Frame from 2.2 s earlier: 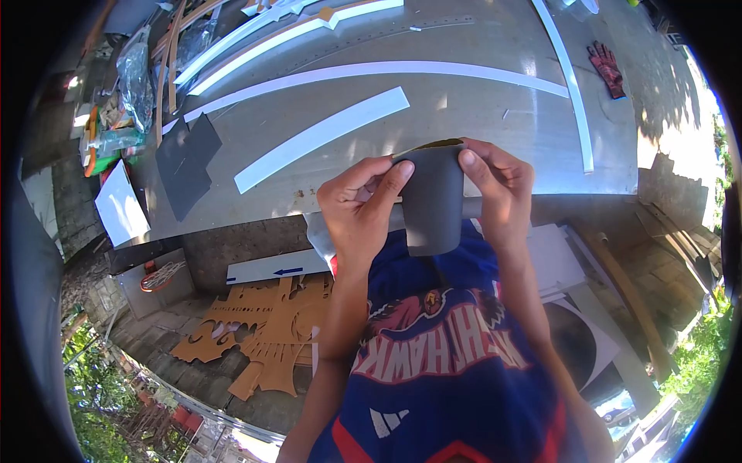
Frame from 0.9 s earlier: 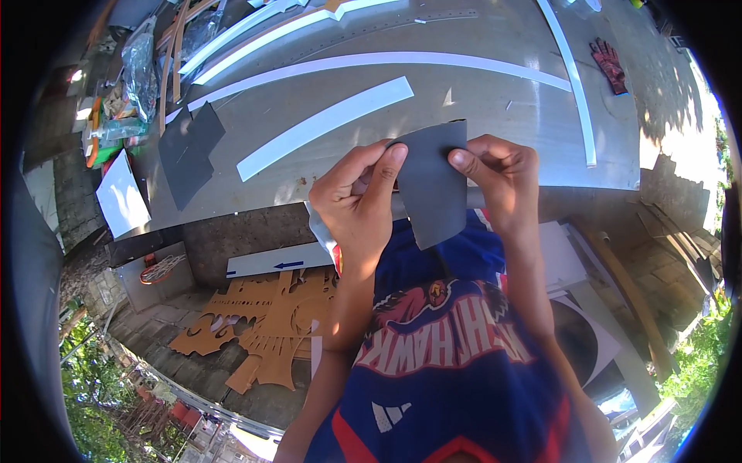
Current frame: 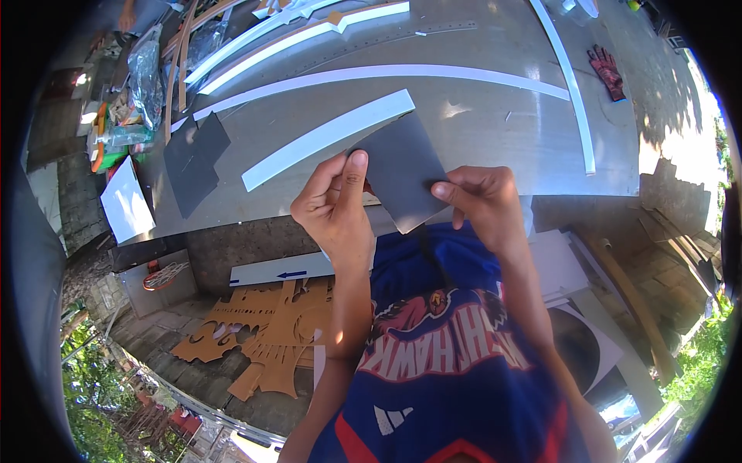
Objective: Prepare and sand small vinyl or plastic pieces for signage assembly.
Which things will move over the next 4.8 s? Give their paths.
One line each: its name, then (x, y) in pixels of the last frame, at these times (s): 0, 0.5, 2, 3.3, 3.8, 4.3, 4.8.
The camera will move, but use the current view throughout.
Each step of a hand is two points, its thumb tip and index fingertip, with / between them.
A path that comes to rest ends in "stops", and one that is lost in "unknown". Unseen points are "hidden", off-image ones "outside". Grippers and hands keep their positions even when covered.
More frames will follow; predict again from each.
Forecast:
dark gray sandpaper piece: (402, 171) (401, 171) (443, 204) (405, 179) (423, 201) (423, 187) (438, 249)
left hand: (357, 151)/(359, 149) (355, 153)/(356, 150) (427, 173)/(411, 156) (358, 161)/(335, 151) (402, 193)/(380, 172) (415, 183)/(394, 169) (445, 227)/(434, 208)
right hand: (432, 185)/(432, 190) (436, 193)/(435, 189) (461, 155)/(451, 142) (460, 183)/(458, 178) (446, 194)/(458, 186) (444, 192)/(464, 179) (453, 252)/(446, 193)

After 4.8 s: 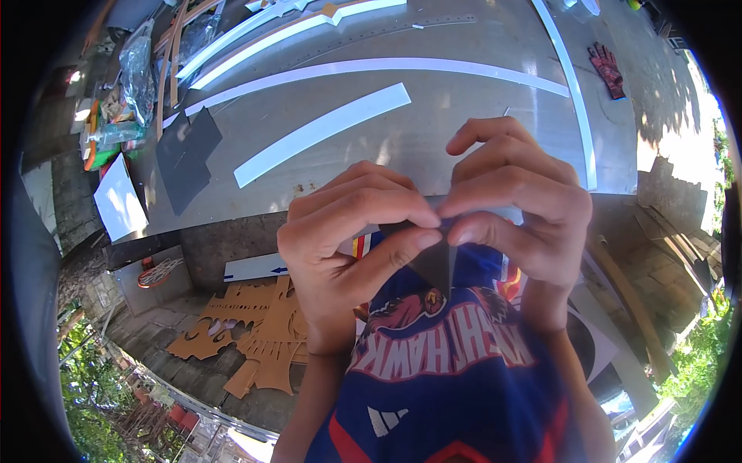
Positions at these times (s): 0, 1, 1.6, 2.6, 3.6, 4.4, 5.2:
dark gray sandpaper piece: (434, 257) (449, 231) (441, 139) (449, 143) (449, 140) (453, 148) (456, 151)
left hand: (441, 232)/(430, 214) (445, 195)/(438, 180) (429, 128)/(429, 110) (439, 156)/(444, 132) unknown
right hand: (450, 260)/(443, 198) (456, 198)/(468, 172) (448, 121)/(448, 106) (448, 155)/(454, 133) (446, 151)/(456, 129) (454, 161)/(461, 137) (447, 167)/(458, 143)

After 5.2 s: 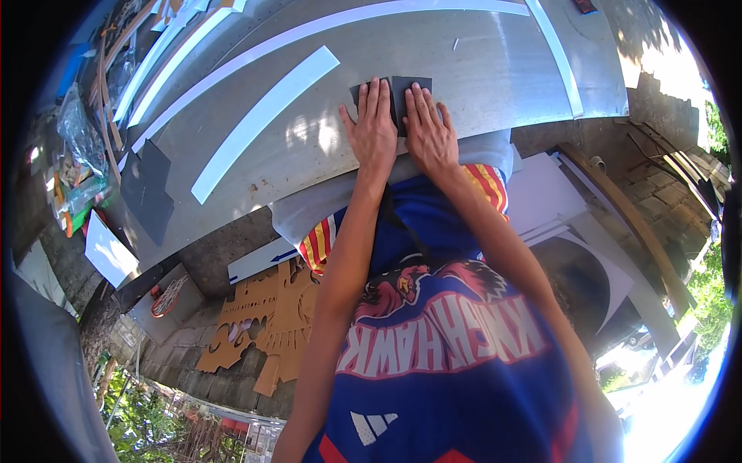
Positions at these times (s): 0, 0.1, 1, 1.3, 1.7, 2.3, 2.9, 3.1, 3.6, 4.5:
dark gray sandpaper piece: (412, 100) (412, 99) (415, 103) (415, 104) (415, 105) (414, 106) (416, 107) (416, 107) (429, 110) (419, 123)
dark gray sandpaper piece: (372, 104) (372, 104) (372, 108) (372, 108) (370, 111) (375, 109) (373, 112) (372, 112) (341, 122) (245, 136)
left hand: (384, 107)/(384, 84) (385, 108)/(385, 83) (383, 110)/(383, 86) (382, 110)/(382, 87) (379, 112)/(379, 88) (382, 118)/(373, 94) (384, 130)/(371, 105) (383, 131)/(370, 105) (351, 136)/(334, 113) (262, 132)/(228, 121)

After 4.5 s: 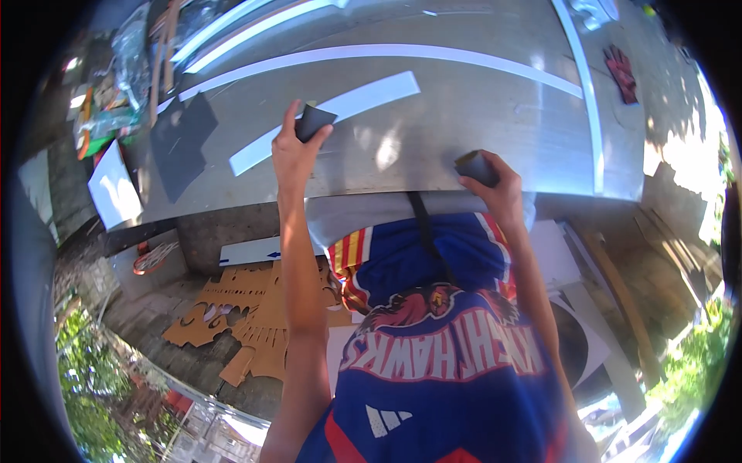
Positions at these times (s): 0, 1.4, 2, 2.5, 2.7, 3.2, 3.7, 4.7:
dark gray sandpaper piece: (477, 168) (426, 194) (428, 199) (405, 174) (399, 168) (397, 173) (408, 160) (370, 157)
left hand: (331, 126)/(301, 102) (412, 193)/(407, 173) (411, 186)/(408, 168) (387, 168)/(383, 153) (378, 166)/(373, 153) (381, 167)/(379, 160) (396, 159)/(391, 147) (380, 158)/(366, 148)
right hand: (465, 181)/(478, 152) (433, 174)/(436, 160) (432, 171)/(432, 168) (421, 164)/(419, 163) (418, 169)/(418, 166) (420, 165)/(420, 163) (433, 158)/(438, 153) (464, 112)/(468, 112)

